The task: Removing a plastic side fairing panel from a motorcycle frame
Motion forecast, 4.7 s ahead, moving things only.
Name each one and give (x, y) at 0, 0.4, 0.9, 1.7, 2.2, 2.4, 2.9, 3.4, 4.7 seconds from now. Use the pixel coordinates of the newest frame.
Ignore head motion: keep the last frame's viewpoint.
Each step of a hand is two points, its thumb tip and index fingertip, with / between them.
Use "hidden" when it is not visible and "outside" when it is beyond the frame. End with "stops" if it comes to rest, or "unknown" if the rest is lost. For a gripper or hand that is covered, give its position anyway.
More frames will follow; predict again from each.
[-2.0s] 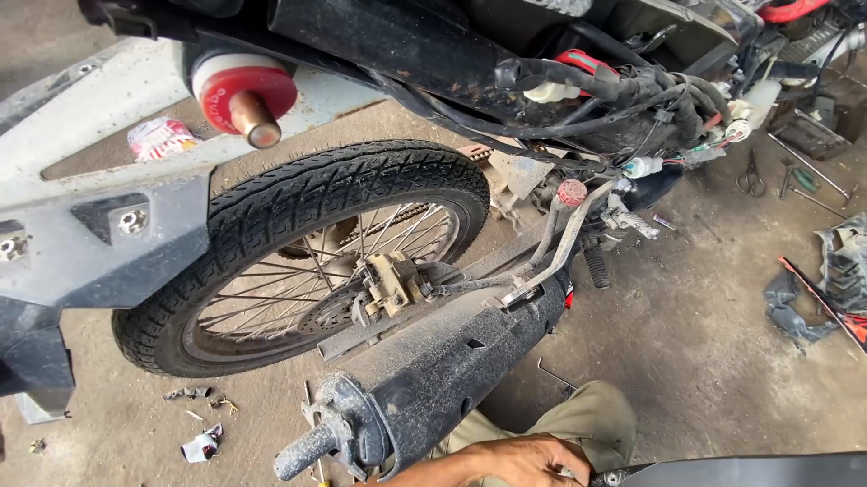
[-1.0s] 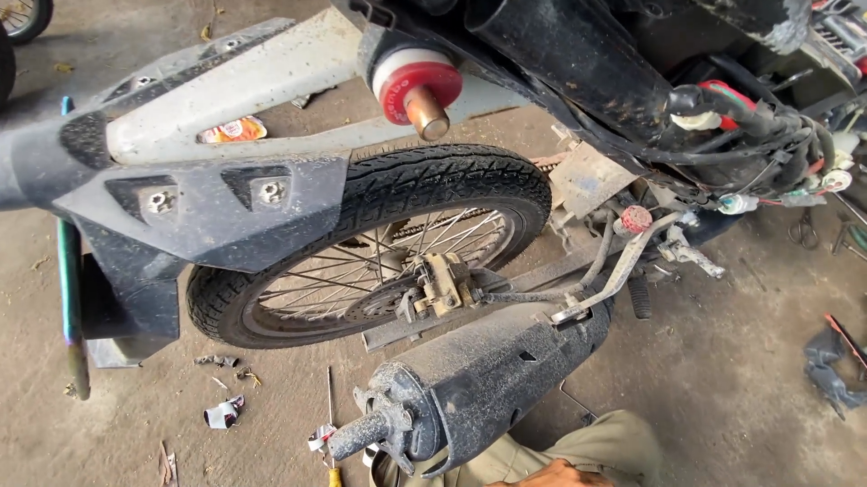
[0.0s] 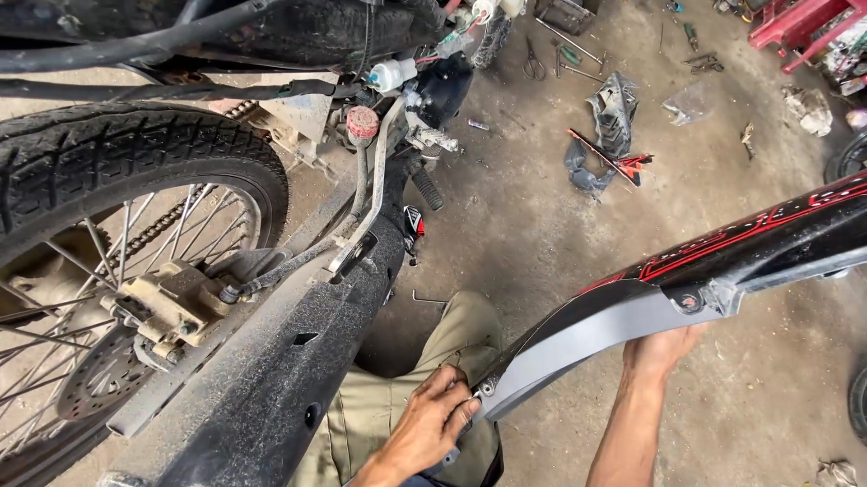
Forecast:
long grey and black plastic fairing panel: (664, 298) (663, 292) (627, 244) (576, 251) (610, 272) (618, 270) (656, 275) (647, 273) (634, 301)
red and black decal with white backing: (718, 243) (697, 238) (631, 207) (588, 206) (615, 249) (624, 247) hidden hidden hidden
small sticker scrap: hidden hidden hidden hidden (358, 436) (412, 398) hidden hidden hidden
left hand: (474, 403)/(463, 408) (480, 410)/(471, 422) (490, 388)/(456, 411) (456, 460)/(429, 475) (347, 434)/(368, 419) (399, 395)/(406, 388) (481, 416)/(457, 411) (434, 469)/(427, 485) (330, 479)/(318, 484)
right hand: (711, 310)/(701, 290) (517, 357)/(537, 351) (504, 327)/(518, 325) (499, 311)/(507, 310) (528, 317)/(538, 315) (526, 321)/(542, 315) (530, 321)/(580, 292) (523, 323)/(571, 291) (535, 332)/(577, 317)

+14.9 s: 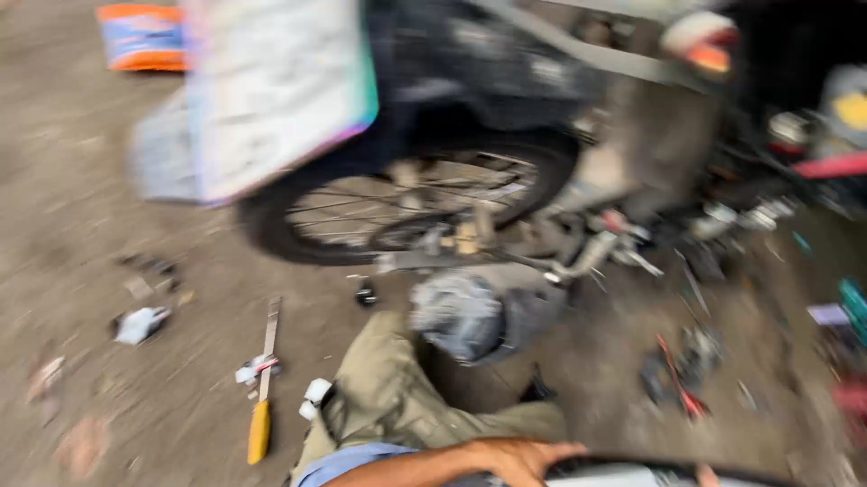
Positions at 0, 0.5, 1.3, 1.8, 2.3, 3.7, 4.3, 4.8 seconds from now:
long grey and black plastic fairing panel: (650, 475) outside (776, 477) outside outside outside outside outside
left hand: (552, 481)/(587, 446) (598, 473)/(610, 403) (503, 440)/(531, 415) (549, 437)/(555, 421) (626, 422)/(633, 425) (584, 402)/(600, 403) (586, 408)/(595, 405) (582, 404)/(590, 407)

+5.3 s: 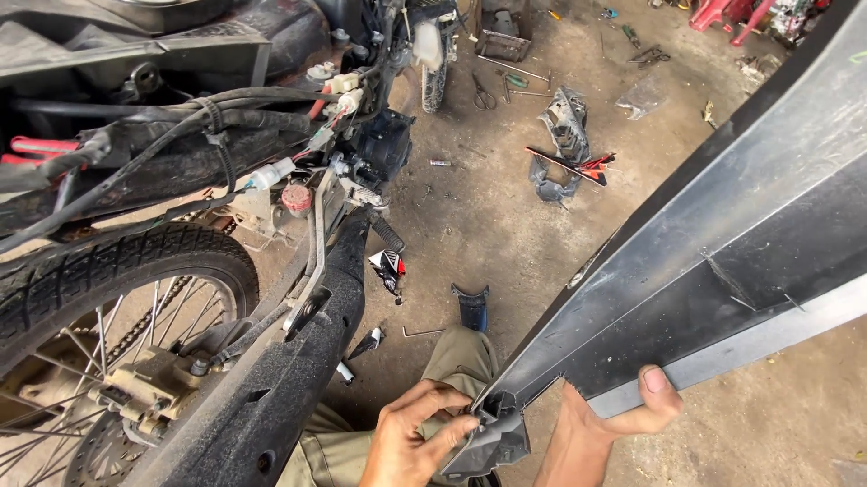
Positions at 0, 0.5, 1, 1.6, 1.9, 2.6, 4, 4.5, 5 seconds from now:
long grey and black plastic fairing panel: (704, 277) (683, 269) (681, 282) (675, 297) (680, 288) (664, 243) (641, 300) (739, 313) (676, 357)
red and black decal with white backing: hidden hidden hidden hidden hidden hidden hidden (677, 395) (639, 398)
left hand: (478, 428)/(472, 405) (478, 415)/(472, 421) (473, 438)/(470, 433) (477, 443)/(474, 440) (499, 469)/(483, 449) outside (684, 316)/(657, 349) (731, 256)/(705, 304) (736, 314)/(683, 282)
right hand: (649, 370)/(674, 313) (654, 362)/(666, 309) (658, 366)/(660, 302) (659, 372)/(658, 284) (645, 362)/(642, 272) (641, 354)/(600, 274) (631, 355)/(589, 336) outside/(790, 151) (741, 249)/(811, 212)

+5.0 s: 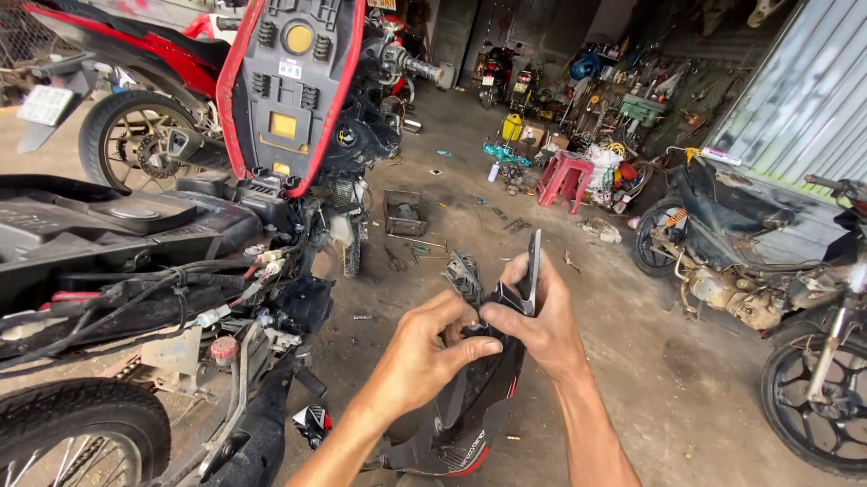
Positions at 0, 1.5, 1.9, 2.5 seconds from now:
long grey and black plastic fairing panel: (481, 379) (464, 342) (490, 338) (449, 321)
left hand: (499, 342)/(475, 333) (489, 452)/(477, 480) unknown
right hand: (485, 304)/(516, 283) (492, 214)/(529, 225) (517, 158)/(542, 169) (473, 142)/(488, 150)

